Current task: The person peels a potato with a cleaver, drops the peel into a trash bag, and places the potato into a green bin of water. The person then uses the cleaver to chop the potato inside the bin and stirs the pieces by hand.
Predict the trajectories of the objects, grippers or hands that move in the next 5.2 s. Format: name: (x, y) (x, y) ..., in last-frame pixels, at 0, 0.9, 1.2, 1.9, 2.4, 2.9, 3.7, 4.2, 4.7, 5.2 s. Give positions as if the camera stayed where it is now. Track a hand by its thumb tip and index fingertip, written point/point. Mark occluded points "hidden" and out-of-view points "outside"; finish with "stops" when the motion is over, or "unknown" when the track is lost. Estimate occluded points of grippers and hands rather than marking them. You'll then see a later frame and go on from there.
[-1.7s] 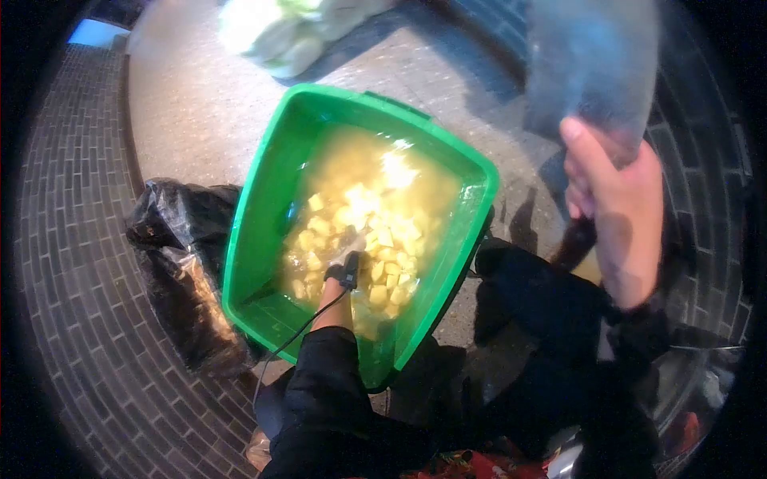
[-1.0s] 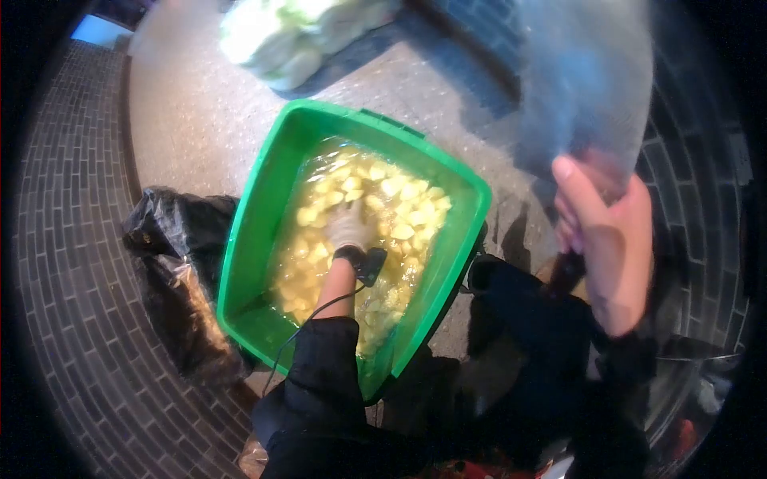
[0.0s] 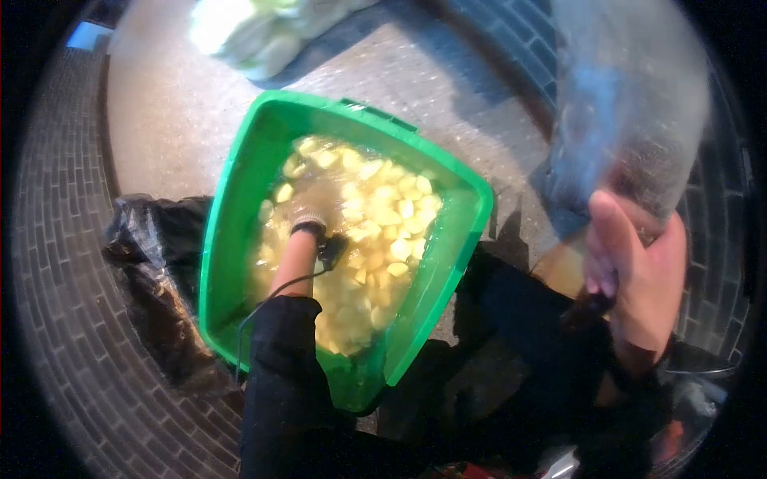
steel cleaver: (626, 120) (561, 203) (543, 217) (495, 240) (398, 234) (319, 238) (306, 238) (318, 254) (288, 252) (295, 208)
chopped potato pieces: (354, 234) (345, 251) (346, 256) (346, 256) (301, 284) (301, 284) (337, 254) (333, 267) (335, 255) (347, 239)
left hand: (327, 196)/(323, 190) (342, 319)/(342, 308) (353, 328)/(355, 318) (350, 333)/(361, 327) (341, 357)/(361, 331) (311, 421)/(335, 379) (314, 282)/(293, 267) (356, 324)/(348, 297) (361, 343)/(370, 315) (328, 274)/(314, 257)
right hand: (588, 191)/(594, 207) (528, 252)/(539, 242) (482, 263)/(501, 247) (415, 288)/(442, 259) (373, 306)/(392, 278) (331, 322)/(352, 276) (334, 321)/(345, 284) (344, 328)/(355, 292) (330, 334)/(336, 309) (339, 326)/(357, 300)

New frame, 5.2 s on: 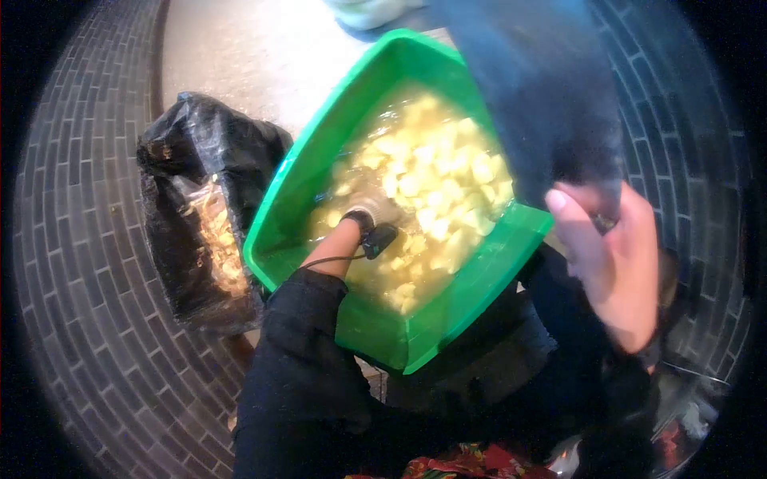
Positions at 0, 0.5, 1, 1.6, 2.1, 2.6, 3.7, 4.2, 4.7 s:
steel cleaver: (545, 102) (647, 97) (637, 109) (645, 116) (629, 117) (478, 73) (499, 96) (474, 107) (441, 92)
chopped potato pieces: (419, 194) (426, 197) (421, 191) (424, 193) (419, 201) (398, 216) hidden (392, 219) (384, 222)
left hand: (395, 221)/(381, 204) (463, 165)/(439, 156) (483, 220)/(472, 206) (447, 191)/(440, 179) (381, 223)/(378, 205) (401, 262)/(399, 255) unknown
right hand: (557, 201)/(556, 190) (637, 171)/(636, 175) (627, 174)/(627, 180) (636, 189)/(631, 182) (624, 176)/(620, 180) (509, 183)/(511, 148) (512, 171)/(509, 151) (495, 182)/(491, 158) (471, 179)/(474, 124)

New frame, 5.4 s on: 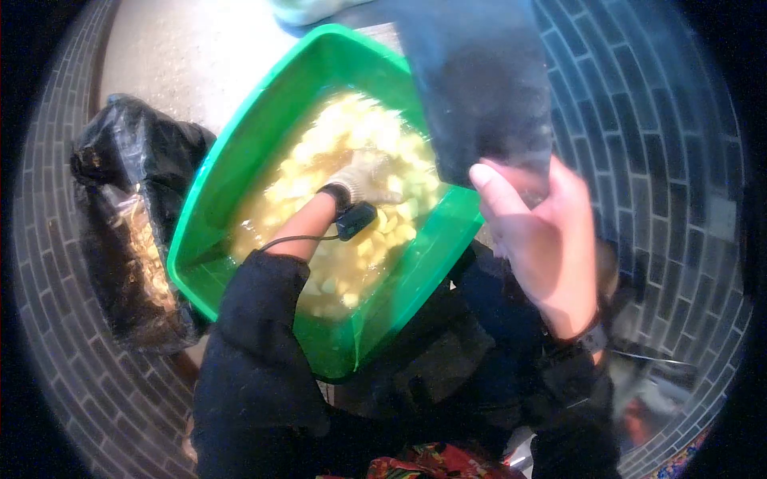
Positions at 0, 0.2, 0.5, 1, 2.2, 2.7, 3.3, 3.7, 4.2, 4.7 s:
steel cleaver: (477, 90) (479, 89) (459, 88) (410, 89) (349, 95) (346, 102) (348, 101) (357, 90) (344, 89) (359, 88)
chopped potato pieces: (342, 198) (338, 196) (332, 194) (333, 206) (321, 212) (322, 214) (320, 212) (335, 215) (320, 217) (324, 217)
left hand: (393, 200)/(392, 154) (402, 232)/(391, 197) (395, 250)/(398, 225) (342, 201)/(355, 171) (361, 249)/(346, 223) (305, 253)/(304, 233) (343, 227)/(355, 198) (316, 236)/(316, 196) (349, 281)/(357, 242) (345, 194)/(343, 164)
right hand: (477, 179)/(480, 140) (481, 182)/(483, 144) (476, 188)/(477, 141) (431, 194)/(442, 169) (396, 207)/(404, 172) (383, 209)/(401, 182) (400, 207)/(408, 170) (417, 203)/(419, 179) (404, 210)/(415, 167) (418, 214)/(427, 172)

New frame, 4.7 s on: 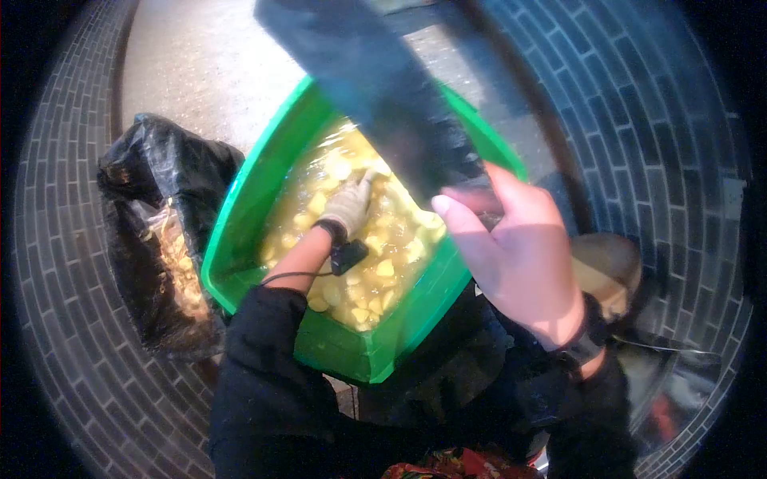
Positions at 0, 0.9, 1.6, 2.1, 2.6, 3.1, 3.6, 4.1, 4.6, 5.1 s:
steel cleaver: (381, 102) (398, 96) (314, 123) (331, 110) (322, 124) (299, 130) (314, 129) (353, 122) (437, 98) (439, 102)
chopped potato pieces: (354, 228) (348, 216) (348, 234) (349, 230) (347, 229) (345, 228) (343, 227) (363, 232) (365, 206) (362, 197)
left hand: (372, 205)/(369, 175) (403, 278)/(409, 253) (326, 247)/(324, 220) (357, 285)/(358, 261) unknown
right hand: (441, 210)/(446, 173) (458, 208)/(464, 172) (395, 224)/(403, 185) (413, 215)/(423, 183) (412, 218)/(411, 193) (394, 227)/(398, 203) (402, 227)/(409, 199) (436, 222)/(443, 188) (484, 199)/(487, 172) (490, 203)/(493, 173)

